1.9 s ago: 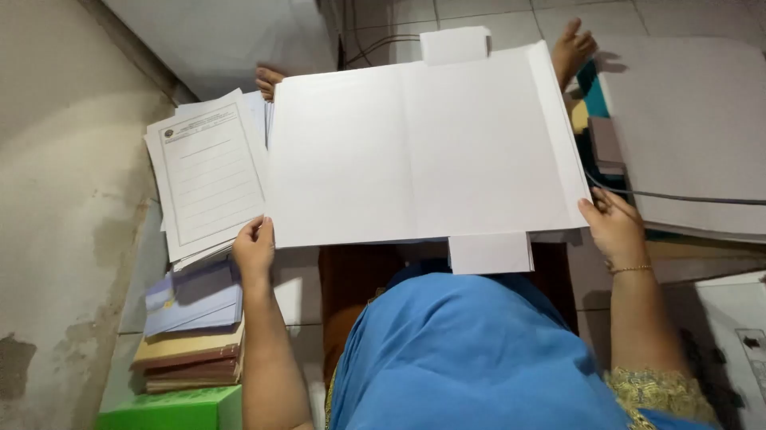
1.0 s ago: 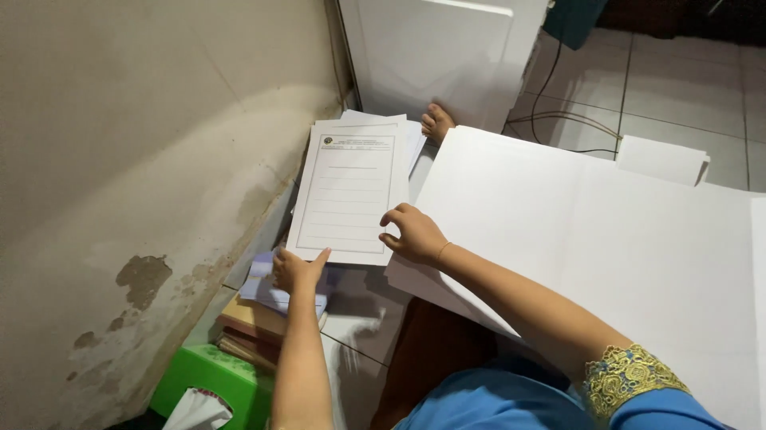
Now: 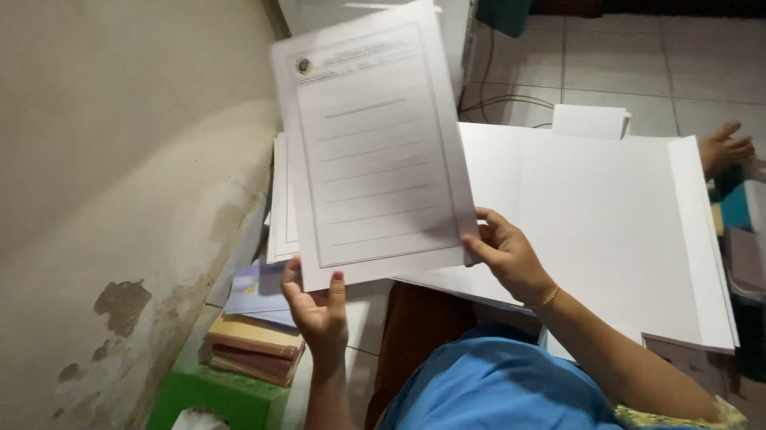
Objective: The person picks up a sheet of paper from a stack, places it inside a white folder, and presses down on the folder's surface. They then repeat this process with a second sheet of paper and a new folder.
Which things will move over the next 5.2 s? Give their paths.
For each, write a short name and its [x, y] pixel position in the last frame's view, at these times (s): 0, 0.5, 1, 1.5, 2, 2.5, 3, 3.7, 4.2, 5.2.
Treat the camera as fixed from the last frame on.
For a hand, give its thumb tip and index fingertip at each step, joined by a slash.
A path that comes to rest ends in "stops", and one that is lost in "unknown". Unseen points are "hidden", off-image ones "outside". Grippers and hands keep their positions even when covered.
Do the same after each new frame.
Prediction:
white folder with printed cover: [373, 149] [590, 245] [595, 232] [540, 224] [546, 226] [541, 219] [534, 218] stops
left hand: [338, 278]/[300, 256] [521, 327]/[480, 283] [492, 300]/[491, 285] [484, 291]/[483, 315] [490, 301]/[486, 320] [570, 257]/[541, 214] [559, 249]/[534, 214] [555, 262]/[528, 212] [545, 261]/[526, 210] [554, 269]/[529, 211]
right hand: [466, 241]/[458, 215] [644, 334]/[647, 307] [644, 334]/[663, 308] [636, 328]/[690, 298] [712, 324]/[723, 296] [700, 319]/[681, 297] [622, 221]/[661, 201] [625, 247]/[652, 222] [617, 286]/[645, 255] [611, 281]/[643, 252]

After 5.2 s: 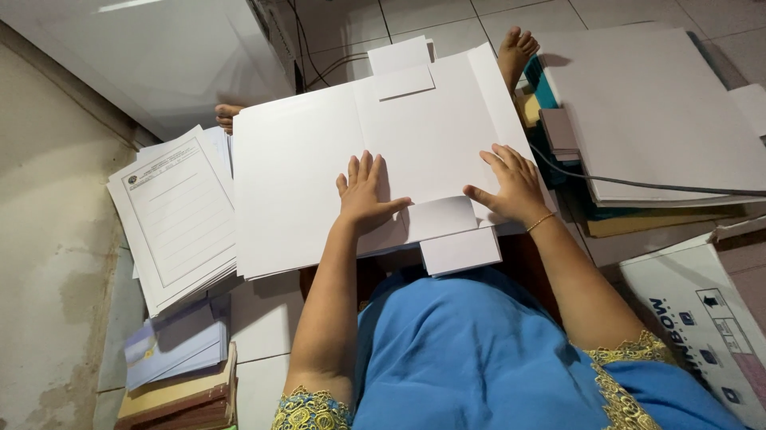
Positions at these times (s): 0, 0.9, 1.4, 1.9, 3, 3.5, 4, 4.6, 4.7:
left hand: [416, 200]/[380, 156] [417, 256]/[389, 190] [431, 261]/[390, 191] [415, 225]/[385, 192] [398, 215]/[380, 189] [407, 219]/[383, 190] [406, 224]/[378, 191] [404, 218]/[381, 189] [402, 219]/[381, 189]
right hand: [462, 190]/[481, 155] [399, 244]/[391, 210] [469, 187]/[490, 153] [446, 90]/[463, 63] [412, 244]/[408, 209] [462, 138]/[480, 112] [452, 97]/[468, 69] [445, 212]/[468, 181] [421, 228]/[433, 192]

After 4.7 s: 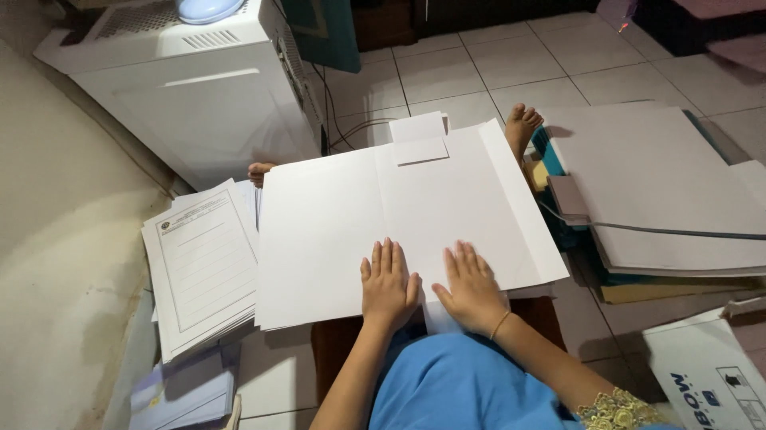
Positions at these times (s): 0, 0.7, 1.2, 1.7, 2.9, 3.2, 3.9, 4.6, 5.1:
right hand: [434, 285]/[446, 251] [465, 219]/[482, 193] [455, 163]/[473, 138] [484, 245]/[509, 220] [465, 183]/[480, 157] [455, 158]/[469, 136] [479, 260]/[498, 235] [458, 271]/[475, 242] [482, 259]/[507, 232]

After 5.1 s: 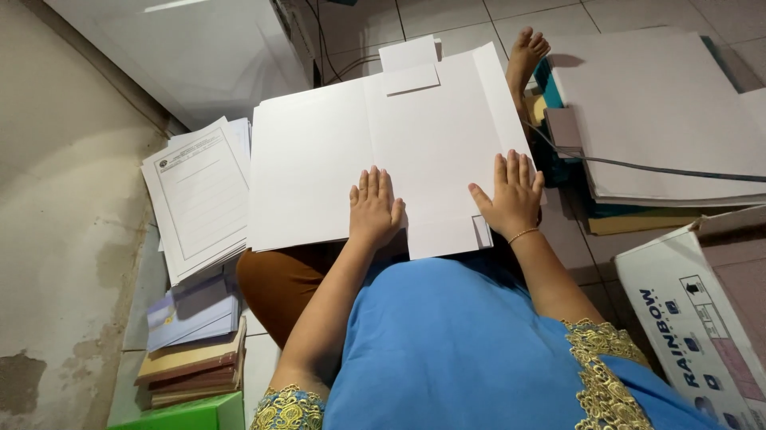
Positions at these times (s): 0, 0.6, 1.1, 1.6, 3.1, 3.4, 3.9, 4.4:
left hand: [400, 200]/[383, 172] [402, 201]/[384, 172] [399, 197]/[384, 169] [405, 179]/[378, 157] [410, 210]/[387, 182] [428, 136]/[408, 106] [447, 72]/[436, 49] [390, 73]/[367, 59]

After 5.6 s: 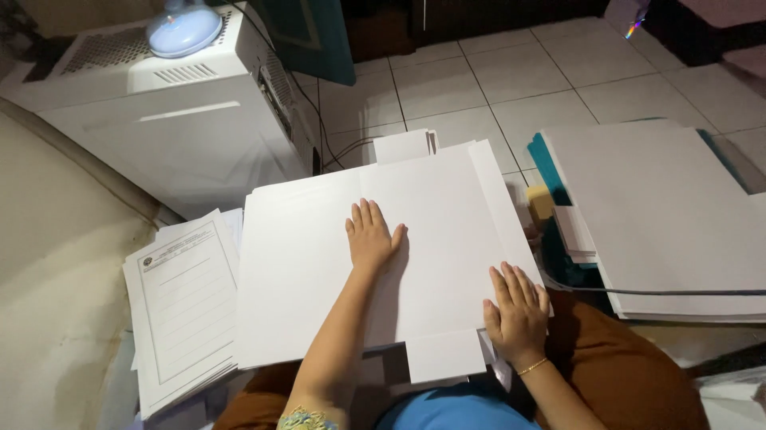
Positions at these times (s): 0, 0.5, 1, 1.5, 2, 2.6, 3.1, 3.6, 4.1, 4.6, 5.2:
left hand: [401, 226]/[370, 203] [460, 178]/[436, 153] [400, 197]/[367, 179] [415, 311]/[382, 283] [409, 260]/[377, 234] [464, 177]/[439, 153] [395, 194]/[366, 174] [413, 299]/[379, 272] [408, 249]/[375, 226] [435, 169]/[396, 156] [401, 190]/[371, 170]

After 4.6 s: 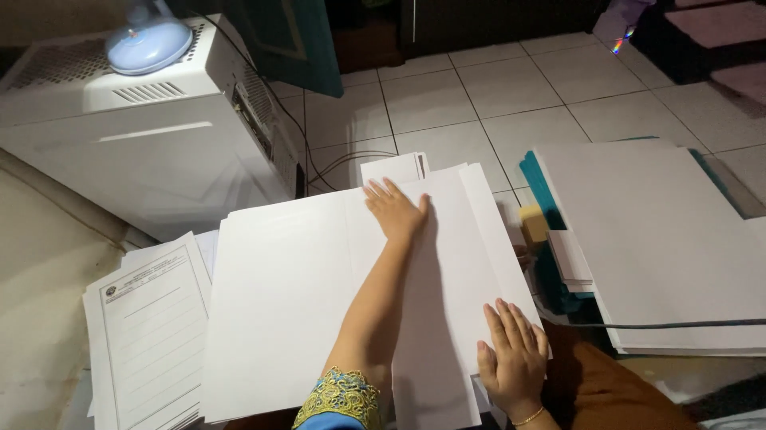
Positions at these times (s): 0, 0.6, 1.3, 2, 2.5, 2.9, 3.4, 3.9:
left hand: [424, 195]/[383, 179] [388, 217]/[357, 194] [406, 363]/[373, 328] [396, 230]/[358, 210] [464, 200]/[442, 173] [393, 212]/[365, 190] [415, 325]/[382, 292] [292, 343]/[249, 331]
right hand: [481, 345]/[487, 306] [479, 341]/[485, 304] [480, 338]/[485, 305] [485, 339]/[488, 305] [489, 338]/[493, 302] [486, 339]/[492, 304] [479, 333]/[483, 299] [445, 325]/[474, 291]

